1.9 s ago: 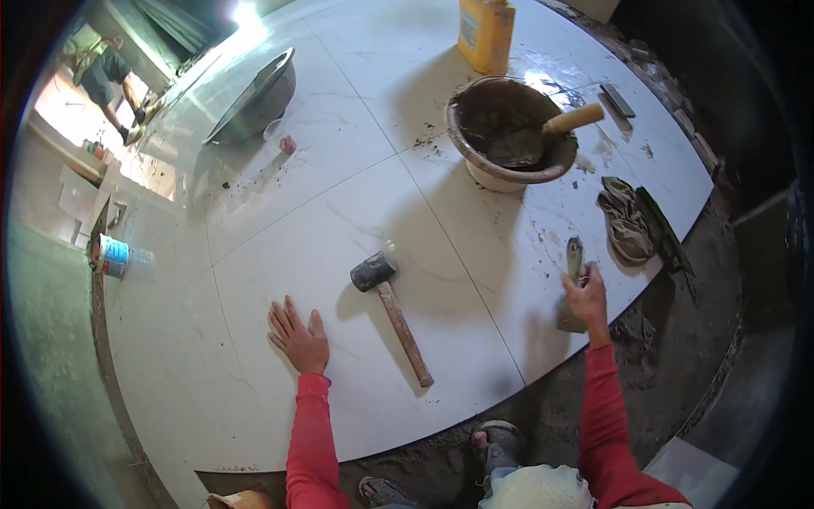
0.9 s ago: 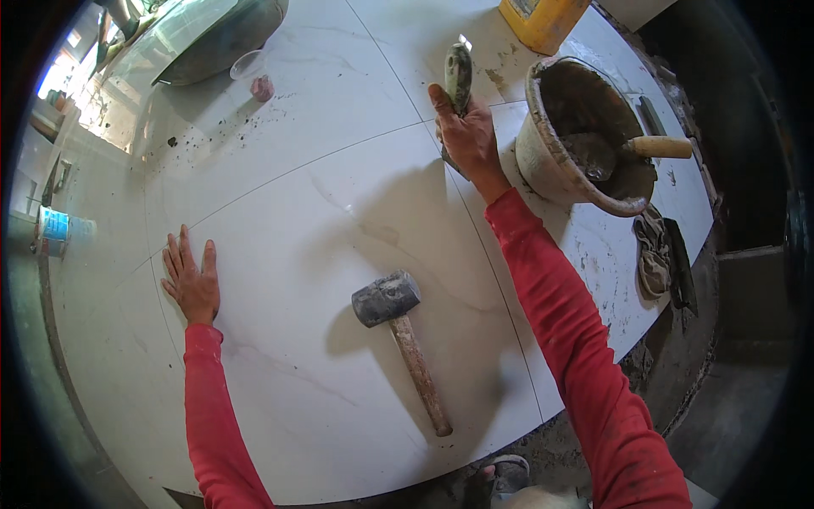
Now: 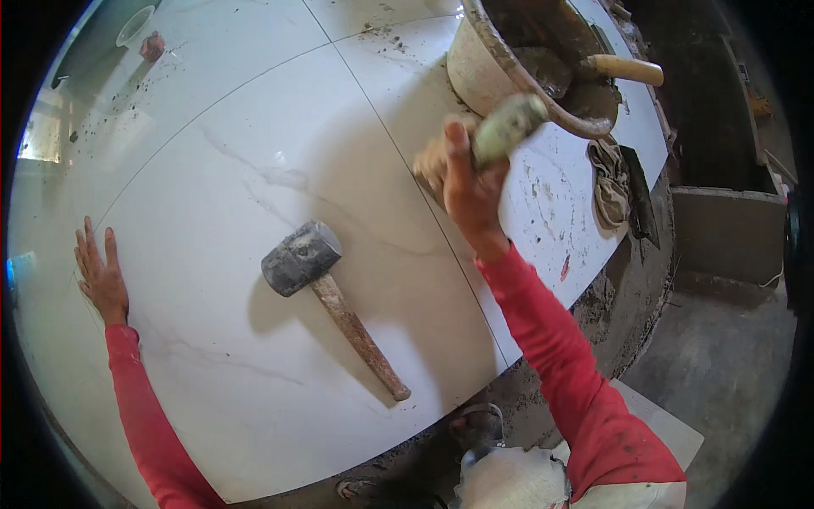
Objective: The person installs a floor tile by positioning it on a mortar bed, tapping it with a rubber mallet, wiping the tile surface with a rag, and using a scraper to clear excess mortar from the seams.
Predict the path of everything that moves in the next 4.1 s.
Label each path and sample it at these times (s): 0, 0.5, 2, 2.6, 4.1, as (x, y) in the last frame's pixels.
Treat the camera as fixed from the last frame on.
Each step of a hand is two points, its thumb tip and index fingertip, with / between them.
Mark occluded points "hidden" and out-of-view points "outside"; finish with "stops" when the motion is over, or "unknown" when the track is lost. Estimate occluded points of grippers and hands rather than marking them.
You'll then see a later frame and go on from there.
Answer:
green-handled metal scraper: (483, 149) (491, 189) (392, 82) (391, 63) (371, 62)
right hand: (449, 126)/(447, 153) (455, 176)/(460, 215) (357, 69)/(378, 103) (358, 53)/(363, 76) (343, 47)/(357, 76)

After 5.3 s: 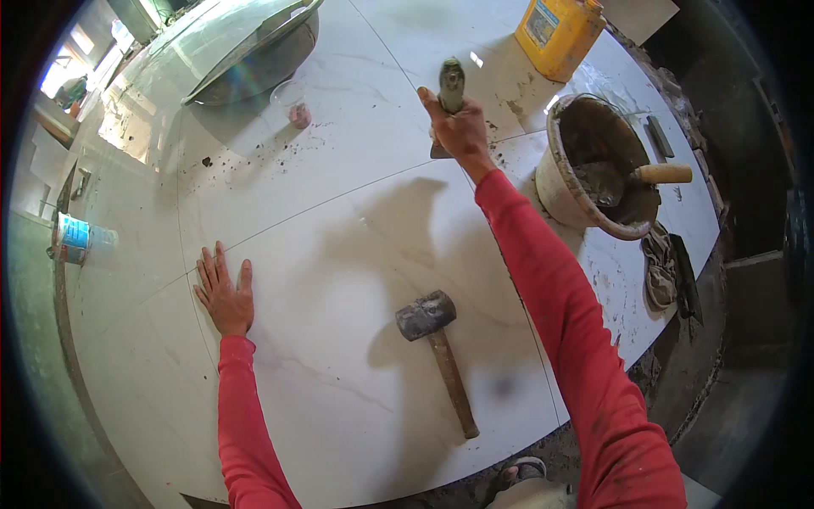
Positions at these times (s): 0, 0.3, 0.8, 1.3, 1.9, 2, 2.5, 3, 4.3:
green-handled metal scraper: (449, 104) (439, 108) (434, 111) (415, 152) (365, 111) (342, 92) (490, 122) (480, 117) (433, 122)
right hand: (419, 93)/(434, 119) (417, 101)/(431, 124) (410, 110)/(427, 132) (404, 152)/(410, 151) (347, 112)/(359, 120) (310, 99)/(323, 114) (477, 94)/(483, 115) (463, 99)/(465, 123) (419, 114)/(427, 122)

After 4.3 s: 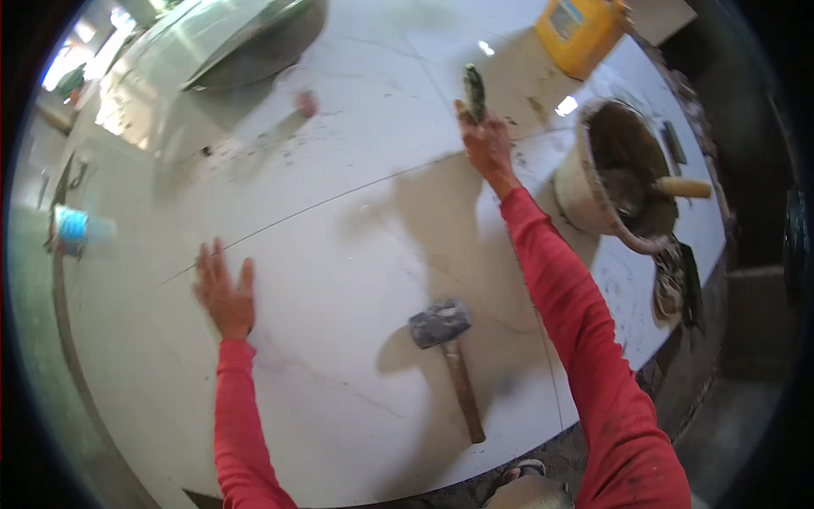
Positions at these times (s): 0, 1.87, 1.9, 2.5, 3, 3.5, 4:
green-handled metal scraper: (476, 115) (513, 130) stops
rubber mallet with wooden handle: (453, 358) (394, 220) (398, 222) (439, 267) (481, 243) (448, 304) (445, 354)
left hand: (246, 264)/(215, 241) (285, 246)/(237, 230) (285, 246)/(237, 230) (341, 235)/(314, 199) (396, 210)/(380, 169) (381, 211)/(367, 174) (366, 303)/(360, 257)
right hand: (459, 103)/(465, 112) (420, 237)/(420, 194) (423, 233)/(427, 191) (430, 280)/(430, 259) (468, 274)/(482, 232) (455, 321)/(460, 288) (454, 242)/(504, 214)

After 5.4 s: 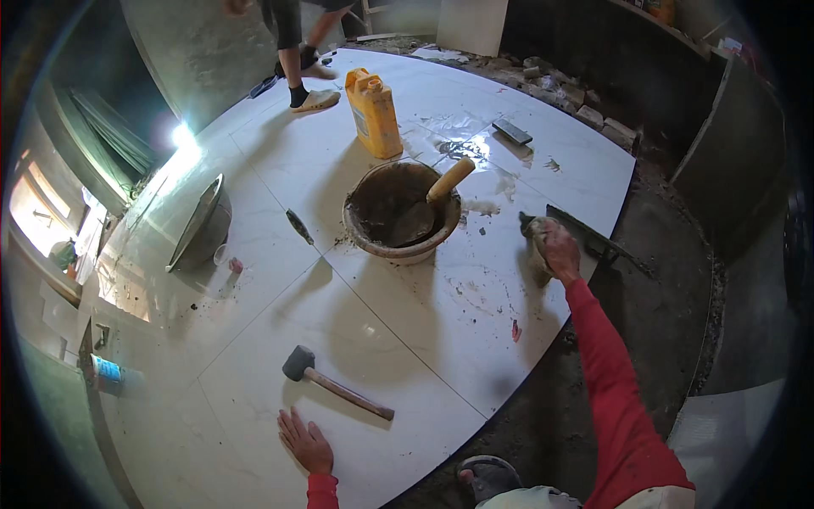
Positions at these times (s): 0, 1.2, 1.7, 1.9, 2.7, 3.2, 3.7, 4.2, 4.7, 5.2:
rubber mallet with wooden handle: (329, 384) (329, 384) (329, 384) (329, 384) (329, 384) (329, 384) (329, 384) (329, 384) (326, 367) (320, 361)
dirty beige rag: (539, 242) (516, 442) (408, 433) outside outside (238, 384) outside (371, 472) stops
left hand: (311, 426)/(291, 410) (307, 424)/(286, 407) (332, 492)/(321, 475) outside/(324, 489) outside outside outside (270, 428)/(239, 429) (223, 364)/(197, 366) (262, 431)/(235, 438)
right hand: (542, 232)/(548, 228) (502, 434)/(502, 417) (409, 450)/(407, 438) outside/(314, 501) outside (229, 387)/(224, 370) outside (375, 456)/(353, 442) (362, 389)/(348, 364) (356, 380)/(343, 357)

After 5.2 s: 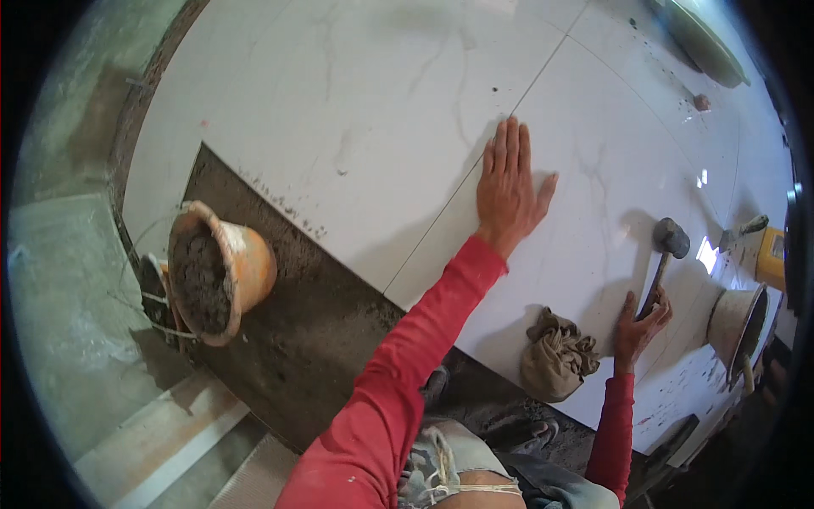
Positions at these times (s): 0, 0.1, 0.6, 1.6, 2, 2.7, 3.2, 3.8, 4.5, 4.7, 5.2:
rubber mallet with wooden handle: (661, 265) (661, 267) (662, 265) (572, 298) (621, 285) (582, 248) (637, 298) (642, 310) (642, 310) (642, 310) (621, 317)
dirty beige rag: (557, 356) (557, 356) (557, 356) (557, 356) (557, 356) (557, 356) (557, 356) (530, 372) (693, 283) (710, 239) (730, 281)
left hand: (553, 175)/(521, 126) (529, 210)/(492, 161) (453, 312)/(412, 271) (490, 270)/(455, 222) (490, 267)/(455, 219) (486, 269)/(455, 222) (442, 309)/(412, 265) (421, 320)/(392, 277) (532, 225)/(542, 178) (535, 230)/(548, 185) (684, 241)/(702, 210)
right hand: (632, 295)/(660, 286) (633, 293)/(660, 284) (644, 290)/(660, 286) (568, 335)/(574, 316) (599, 301)/(604, 303) (587, 275)/(600, 283) (632, 319)/(636, 323) (508, 362)/(522, 334) (676, 258)/(690, 256) (691, 212)/(702, 207) (608, 326)/(631, 316)

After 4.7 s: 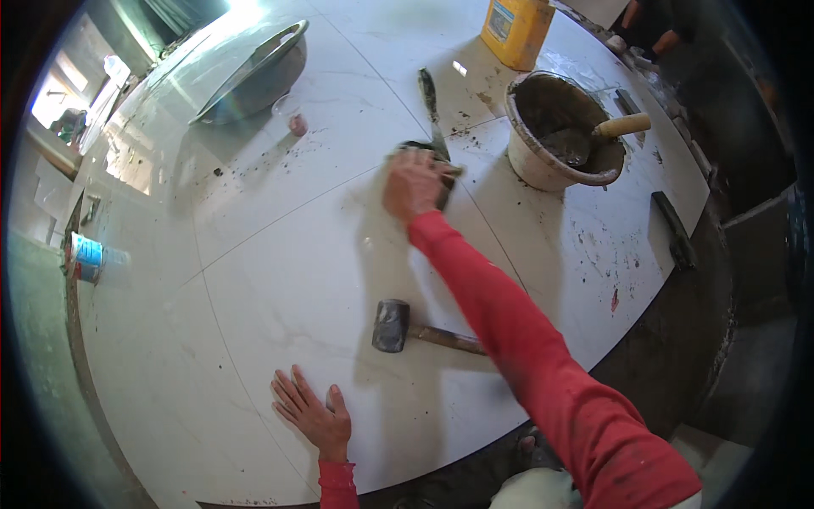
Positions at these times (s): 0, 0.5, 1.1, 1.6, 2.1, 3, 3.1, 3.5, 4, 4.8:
rubber mallet with wooden handle: (430, 335) (433, 354) (471, 275) (465, 263) (462, 283) (451, 303) (455, 294) (466, 280) (465, 269) (468, 286)
dirty beige rag: (425, 176) (352, 294) stops
left hand: (332, 385)/(296, 364) (419, 210)/(396, 171) (424, 197)/(405, 161) (425, 198)/(406, 161) (440, 171)/(413, 142) (397, 189)/(371, 161) (397, 192)/(371, 164) (399, 193)/(374, 164) (398, 193)/(372, 164) (405, 190)/(360, 169)
right hand: (399, 182)/(401, 162) (437, 368)/(444, 337) (492, 314)/(491, 274) (484, 301)/(484, 263) (468, 317)/(472, 294) (457, 323)/(463, 298) (461, 321)/(461, 297) (473, 316)/(478, 278) (475, 302)/(479, 265) (465, 261)/(477, 266)

